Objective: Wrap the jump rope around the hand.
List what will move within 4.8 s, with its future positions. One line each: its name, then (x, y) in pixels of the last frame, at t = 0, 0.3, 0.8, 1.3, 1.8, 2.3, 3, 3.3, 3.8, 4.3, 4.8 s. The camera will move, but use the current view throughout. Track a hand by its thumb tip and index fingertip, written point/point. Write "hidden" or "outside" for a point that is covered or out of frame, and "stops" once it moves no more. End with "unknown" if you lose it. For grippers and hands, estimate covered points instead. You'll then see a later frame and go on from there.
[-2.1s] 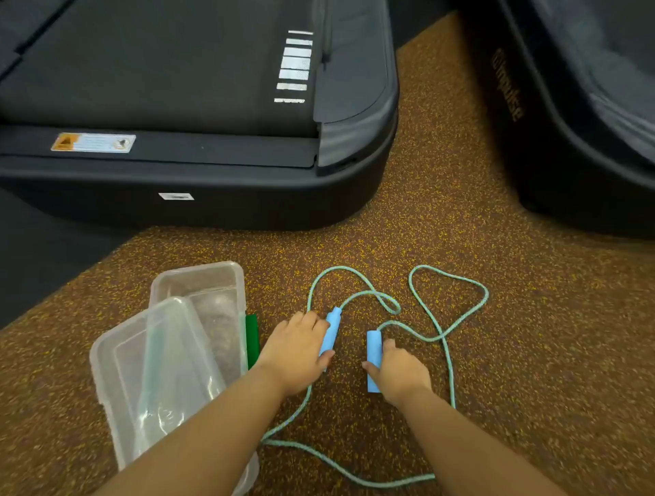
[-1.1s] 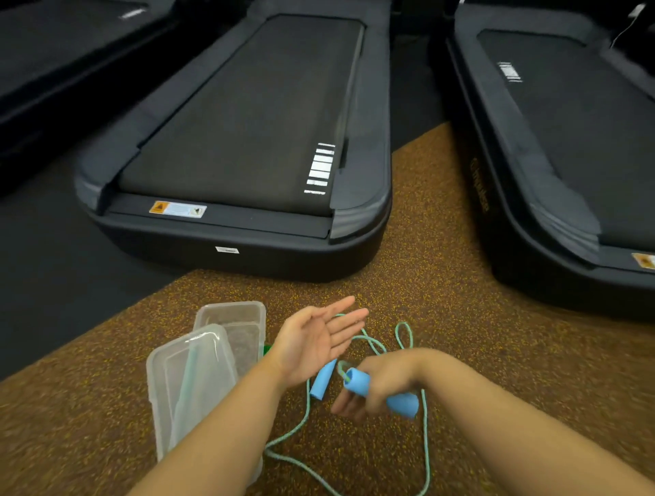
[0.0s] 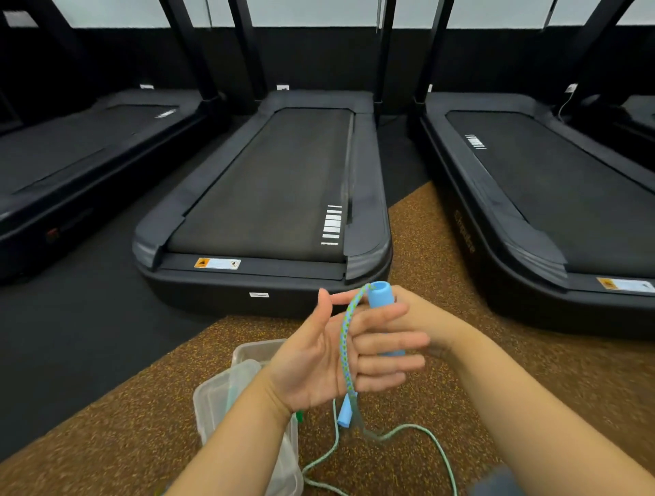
green jump rope with blue handles: (353, 353) (349, 372) (350, 385) (327, 372) (330, 360) (339, 357) (301, 331) (301, 345) (322, 373) (290, 326) (304, 342)
left hand: (342, 292)/(414, 314) (342, 292)/(397, 299) (340, 291)/(383, 289) (304, 274)/(341, 262) (320, 288)/(357, 288) (297, 284)/(400, 306) (298, 281)/(340, 289) (310, 296)/(361, 308) (351, 352)/(349, 377) (281, 280)/(301, 289) (306, 296)/(362, 301)

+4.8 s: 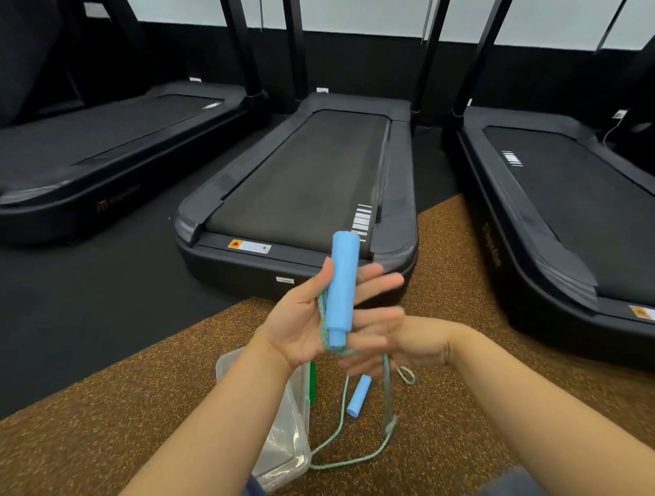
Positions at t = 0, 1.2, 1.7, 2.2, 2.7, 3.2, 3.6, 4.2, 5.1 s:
green jump rope with blue handles: (339, 312) (319, 296) (333, 286) (388, 344) (352, 344) (326, 293) (331, 284) (382, 334) (336, 304)
left hand: (350, 265)/(398, 278) (311, 257)/(326, 267) (304, 239)/(356, 248) (420, 356)/(458, 329) (373, 355)/(387, 336) (331, 283)/(340, 265) (322, 242)/(353, 237) (410, 314)/(441, 309) (345, 301)/(361, 289)
right hand: (358, 351)/(337, 355) (363, 295)/(342, 295) (357, 344)/(348, 372) (378, 344)/(367, 351) (393, 247)/(370, 228) (394, 327)/(351, 323) (385, 384)/(325, 366) (364, 306)/(349, 298) (380, 337)/(361, 350)

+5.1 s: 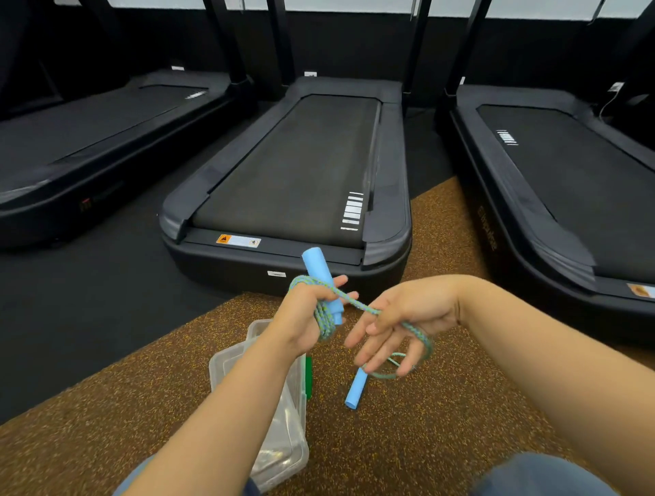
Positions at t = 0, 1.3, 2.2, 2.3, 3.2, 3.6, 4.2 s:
green jump rope with blue handles: (323, 300) (356, 348) (320, 303) (319, 297) (335, 311) (345, 329) (323, 312)
left hand: (333, 297)/(350, 283) (381, 340)/(410, 339) (309, 255)/(339, 274) (298, 253)/(336, 267) (323, 259)/(386, 281) (358, 295)/(397, 314) (313, 258)/(336, 282)
right hand: (370, 333)/(351, 347) (367, 317)/(355, 324) (374, 352)/(351, 372) (364, 370)/(340, 391) (335, 340)/(319, 353) (342, 284)/(334, 299) (364, 285)/(352, 298)

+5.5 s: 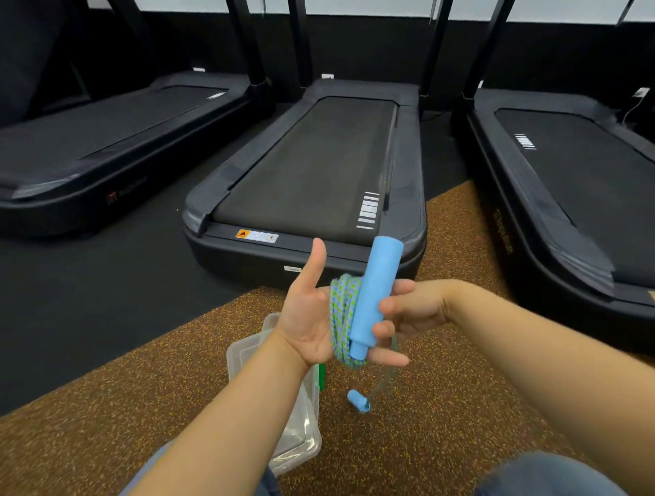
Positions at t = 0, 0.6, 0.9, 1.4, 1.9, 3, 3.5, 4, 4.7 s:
green jump rope with blue handles: (360, 310) (345, 333) (324, 296) (329, 273) (336, 273) (339, 307) (335, 289) (329, 295) (316, 282)
left hand: (331, 238)/(426, 293) (383, 352)/(369, 356) (334, 244)/(340, 277) (297, 233)/(341, 237) (322, 231)/(380, 243) (327, 249)/(347, 294) (296, 241)/(324, 248) (291, 248)/(316, 253) (296, 246)/(319, 241)
right hand: (361, 332)/(352, 342) (381, 272)/(357, 272) (377, 289)/(354, 298) (365, 324)/(339, 340) (363, 359)/(341, 375) (367, 296)/(360, 290) (337, 299)/(345, 306) (333, 300)/(323, 311) (333, 335)/(321, 313)

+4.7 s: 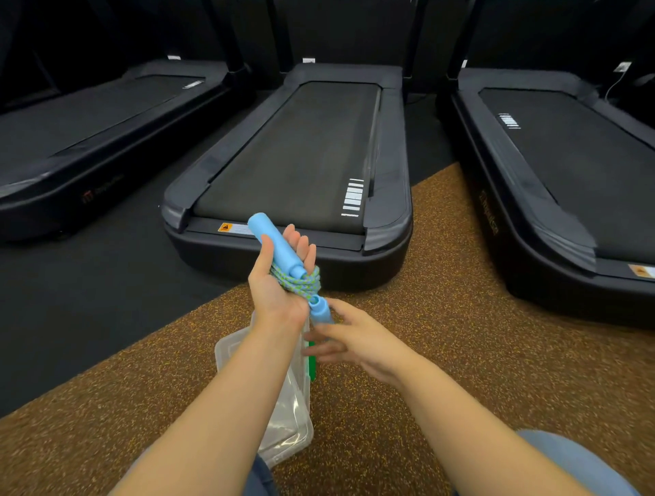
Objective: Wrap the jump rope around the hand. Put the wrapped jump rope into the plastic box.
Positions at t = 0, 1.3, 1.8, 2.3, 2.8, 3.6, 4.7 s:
green jump rope with blue handles: (295, 274) (337, 303) (356, 290) (349, 285) (335, 294) (290, 318) (241, 356)
left hand: (272, 238)/(295, 232) (328, 285)/(349, 311) (371, 291)/(371, 285) (363, 277)/(368, 261) (346, 279)/(338, 275) (314, 308)/(312, 311) (203, 321)/(244, 378)
right hand: (314, 326)/(303, 305) (335, 301)/(335, 302) (349, 280)/(348, 276) (342, 269)/(337, 261) (341, 265)/(336, 271) (308, 282)/(294, 271) (231, 387)/(230, 372)

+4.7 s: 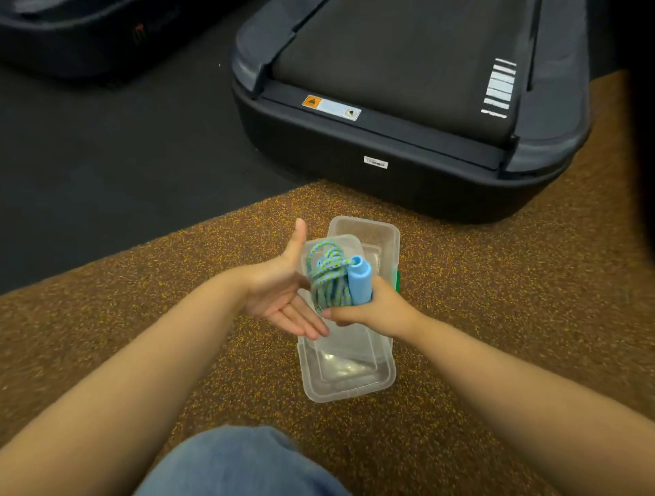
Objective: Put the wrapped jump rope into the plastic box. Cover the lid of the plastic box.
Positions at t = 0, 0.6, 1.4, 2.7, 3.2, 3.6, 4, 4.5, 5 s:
green jump rope with blue handles: (339, 279) (313, 303) (263, 300) (360, 283) (361, 293) (366, 296) (364, 300) (353, 294) (353, 294)
clear plastic box lid: (343, 329) (343, 329) (339, 318) (445, 300) (463, 316) (455, 324) (456, 324) (426, 316) (361, 295)
left hand: (301, 224)/(337, 306) (329, 310)/(324, 294) (279, 289)/(279, 284) (377, 284)/(367, 273) (376, 292)/(353, 275) (371, 278)/(359, 253) (366, 284)/(360, 257) (341, 271)/(337, 242) (316, 280)/(302, 249)
right hand: (324, 315)/(322, 295) (293, 329)/(290, 311) (362, 283)/(372, 259) (487, 284)/(498, 261) (507, 300)/(519, 277) (498, 308)/(509, 284) (499, 307)/(510, 284) (466, 298)/(475, 275) (398, 280)/(407, 256)

